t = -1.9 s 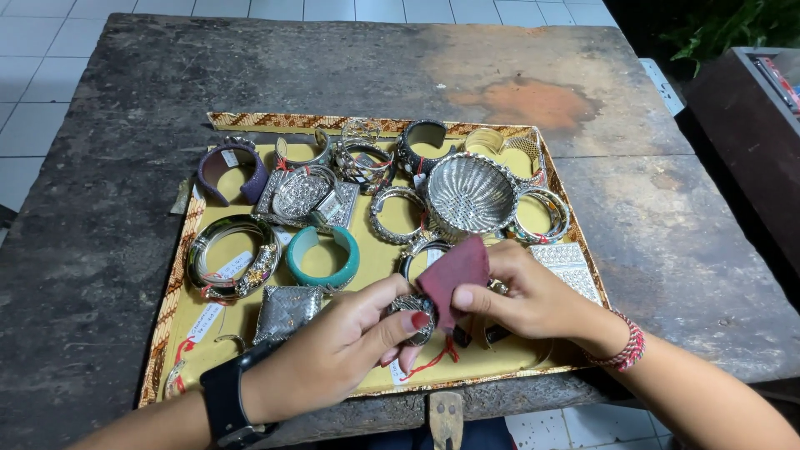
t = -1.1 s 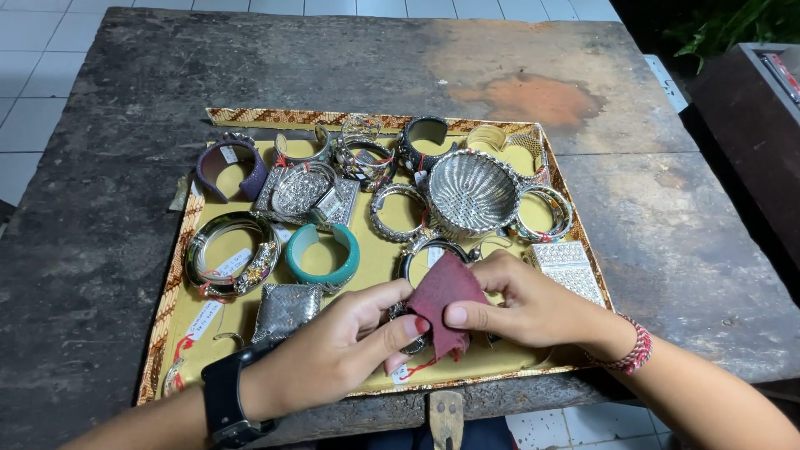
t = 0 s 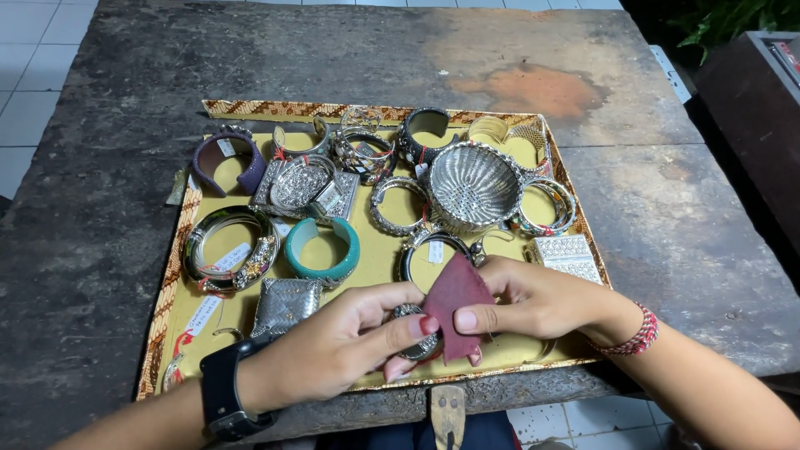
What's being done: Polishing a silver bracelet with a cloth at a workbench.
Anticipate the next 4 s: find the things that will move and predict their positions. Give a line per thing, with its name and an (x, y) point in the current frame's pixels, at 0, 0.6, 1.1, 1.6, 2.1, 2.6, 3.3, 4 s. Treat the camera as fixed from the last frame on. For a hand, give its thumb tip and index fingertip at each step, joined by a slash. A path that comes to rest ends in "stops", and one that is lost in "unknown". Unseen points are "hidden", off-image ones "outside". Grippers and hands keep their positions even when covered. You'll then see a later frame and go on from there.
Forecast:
ornate silver cuff bracelet: (415, 331) (414, 334) (415, 339) (408, 332) (411, 335) (404, 317) (399, 293) (406, 303)
maroon polishing cloth: (456, 304) (457, 306) (457, 318) (466, 309) (453, 295) (460, 283) stops
left hand: (429, 325)/(456, 325) (432, 328)/(442, 344) (437, 339)/(442, 355) (431, 346)/(435, 342) (436, 355)/(474, 289) (431, 341)/(436, 322) (416, 313)/(422, 289) (424, 319)/(430, 306)
right hand: (462, 327)/(467, 357) (459, 334)/(457, 348) (458, 351)/(466, 360) (461, 334)/(452, 360) (451, 327)/(447, 320) (448, 302)/(446, 325) (449, 290)/(442, 303) (447, 299)/(443, 321)

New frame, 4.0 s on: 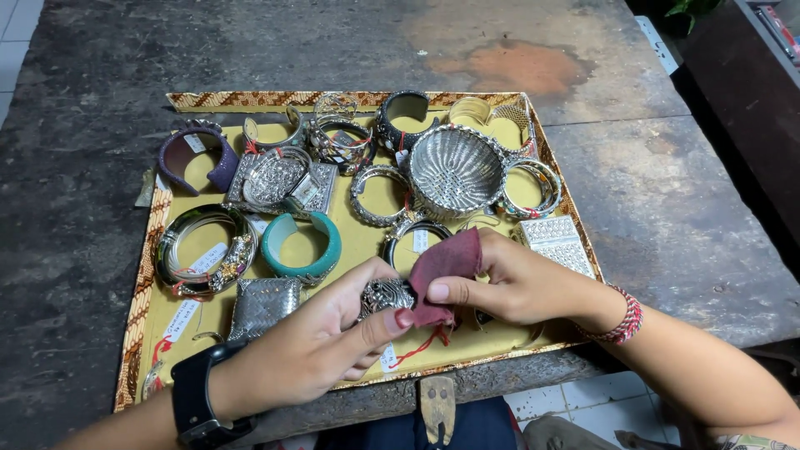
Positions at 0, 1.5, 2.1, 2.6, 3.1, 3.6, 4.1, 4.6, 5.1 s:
ornate silver cuff bracelet: (388, 299) (391, 324) (393, 325) (393, 326) (383, 310) (378, 293) (377, 293) (400, 349) (406, 346)
maroon polishing cloth: (444, 273) (442, 298) (447, 303) (439, 304) (444, 288) (455, 273) (457, 276) (456, 299) (465, 301)
left hand: (405, 315)/(414, 300) (427, 347)/(451, 317) (424, 345)/(445, 318) (429, 349)/(452, 296) (413, 325)/(415, 307) (390, 314)/(380, 311) (385, 312)/(371, 315) (427, 378)/(412, 349) (435, 386)/(421, 345)
right hand: (428, 294)/(427, 315) (439, 340)/(466, 333) (443, 340)/(452, 341) (433, 354)/(468, 330) (429, 318)/(450, 323) (431, 307)/(425, 316) (431, 312)/(424, 317) (443, 339)/(441, 330) (452, 346)/(446, 349)

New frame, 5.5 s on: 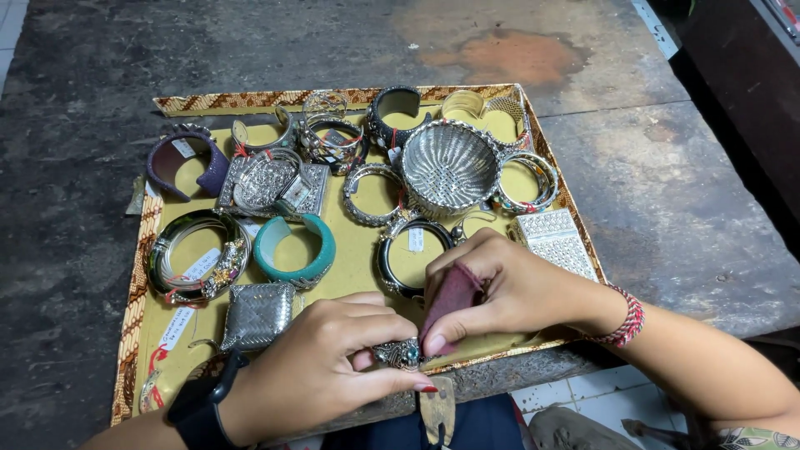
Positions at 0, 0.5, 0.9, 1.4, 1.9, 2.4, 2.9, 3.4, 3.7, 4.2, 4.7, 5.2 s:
ornate silver cuff bracelet: (398, 354) (390, 308) (390, 316) (395, 314) (400, 322) (404, 330) (407, 332) (402, 318) (404, 325) (399, 336) (403, 331) (394, 311)
maroon polishing cloth: (451, 304) (434, 274) (427, 270) (434, 265) (434, 271) (434, 279) (435, 275) (437, 252) (445, 250) (431, 281) (433, 285) (424, 293)
left hand: (433, 385)/(421, 359) (410, 326)/(393, 312) (413, 334)/(389, 325) (410, 330)/(393, 314) (412, 341)/(393, 332) (418, 351)/(409, 339) (415, 355)/(426, 331) (408, 345)/(399, 323) (417, 354)/(397, 339) (424, 364)/(404, 354) (403, 351)/(394, 345) (388, 336)/(383, 342)
right hand: (427, 354)/(443, 341) (425, 282)/(407, 283) (427, 294)/(421, 285) (430, 285)/(423, 277) (429, 292)/(430, 290) (431, 306)/(436, 293) (437, 304)/(447, 289) (441, 282)/(418, 253) (433, 283)/(424, 258) (434, 322)/(413, 267) (435, 329)/(419, 275) (420, 337)/(418, 290)

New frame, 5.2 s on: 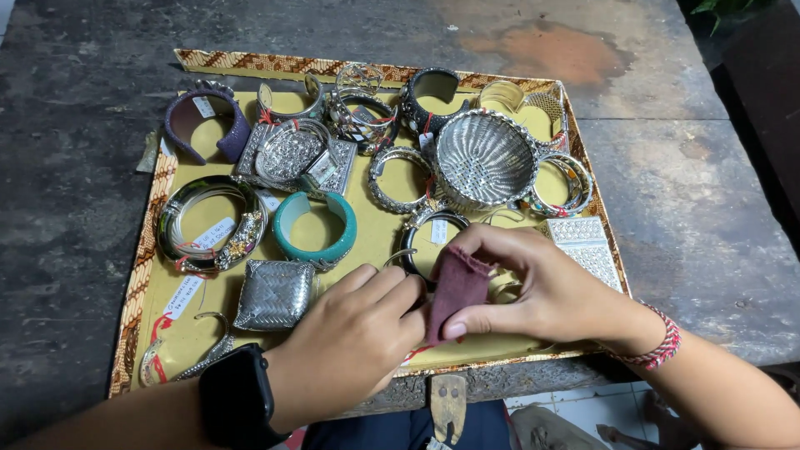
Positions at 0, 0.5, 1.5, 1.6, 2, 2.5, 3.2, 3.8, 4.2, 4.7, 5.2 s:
ornate silver cuff bracelet: (416, 305) (417, 302) (422, 294) (437, 304) (419, 288) (418, 292) (430, 316) (433, 326) (437, 326) (424, 323) (433, 322)
maroon polishing cloth: (458, 291) (465, 272) (467, 278) (486, 287) (465, 315) (464, 304) (454, 275) (456, 280) (456, 278) (451, 289) (456, 275)
left hand: (408, 330)/(402, 336) (427, 319)/(413, 331) (433, 320)/(445, 300) (441, 316)/(440, 296) (441, 333)/(421, 323) (431, 320)/(418, 304) (450, 352)/(419, 333) (451, 355)/(419, 342) (452, 355)/(423, 343) (442, 350)/(421, 337) (453, 337)/(405, 342)
right hand: (450, 337)/(449, 288) (454, 307)/(450, 293) (464, 295)/(438, 271) (478, 287)/(518, 283) (498, 309)/(456, 303) (485, 288)/(445, 268) (466, 275)/(447, 266) (465, 275)/(452, 266) (462, 270)/(458, 281) (455, 289)/(439, 275) (462, 269)/(445, 263)

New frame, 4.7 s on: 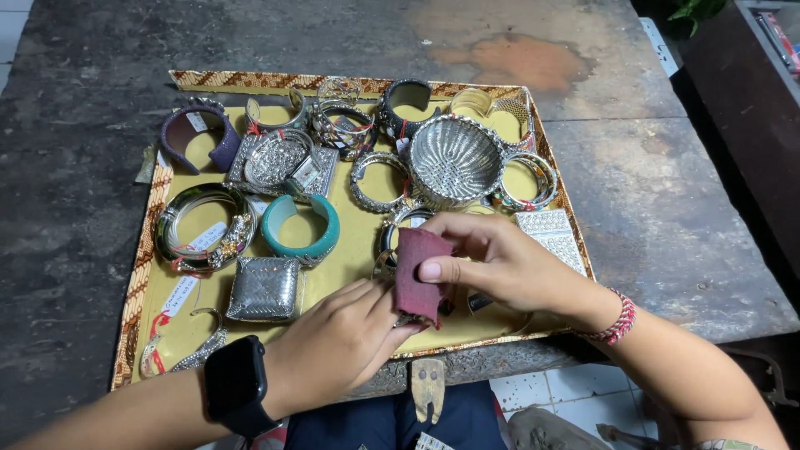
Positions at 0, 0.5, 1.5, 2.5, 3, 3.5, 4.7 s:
ornate silver cuff bracelet: (402, 309) (407, 304) (403, 300) (401, 271) (401, 278) (402, 288) (410, 312)
maroon polishing cloth: (421, 274) (427, 262) (428, 252) (440, 230) (439, 234) (445, 265) (434, 269)
left hand: (419, 332)/(400, 322) (425, 317)/(383, 324) (415, 308)/(385, 314) (412, 295)/(409, 291) (399, 294)/(400, 285) (398, 302)/(413, 283) (410, 333)/(419, 330)
right hand: (423, 272)/(412, 263) (431, 255)/(418, 253) (422, 289)/(396, 235) (426, 251)/(428, 265) (422, 244)/(429, 265) (427, 297)/(431, 290) (421, 306)/(421, 299)

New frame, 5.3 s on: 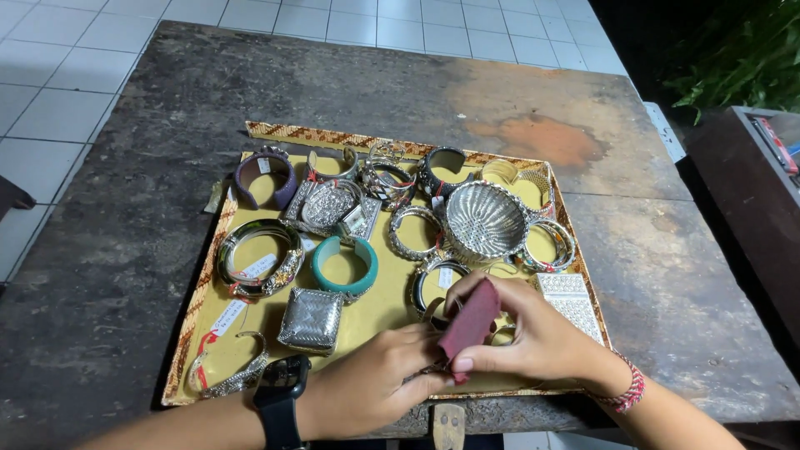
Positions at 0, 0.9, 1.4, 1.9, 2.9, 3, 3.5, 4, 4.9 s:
ornate silver cuff bracelet: (441, 345) (446, 346) (450, 367) (427, 351) (421, 374) (419, 370) (422, 376) (418, 312) (426, 348)
maroon polishing cloth: (469, 323) (485, 306) (494, 324) (485, 323) (468, 335) (468, 326) (474, 333) (487, 316) (478, 319)
left hand: (452, 382)/(464, 367) (450, 376)/(448, 358) (453, 401)/(456, 383) (444, 366)/(455, 377) (444, 345)/(444, 374) (438, 338)/(456, 371) (444, 347)/(443, 377) (413, 297)/(423, 320) (432, 329)/(444, 349)
right hand: (453, 368)/(445, 312) (476, 321)/(470, 335) (488, 345)/(497, 372) (465, 347)/(469, 367) (439, 368)/(449, 366) (441, 355)/(447, 368) (446, 365)/(455, 374) (457, 323)/(426, 303) (450, 341)/(456, 367)

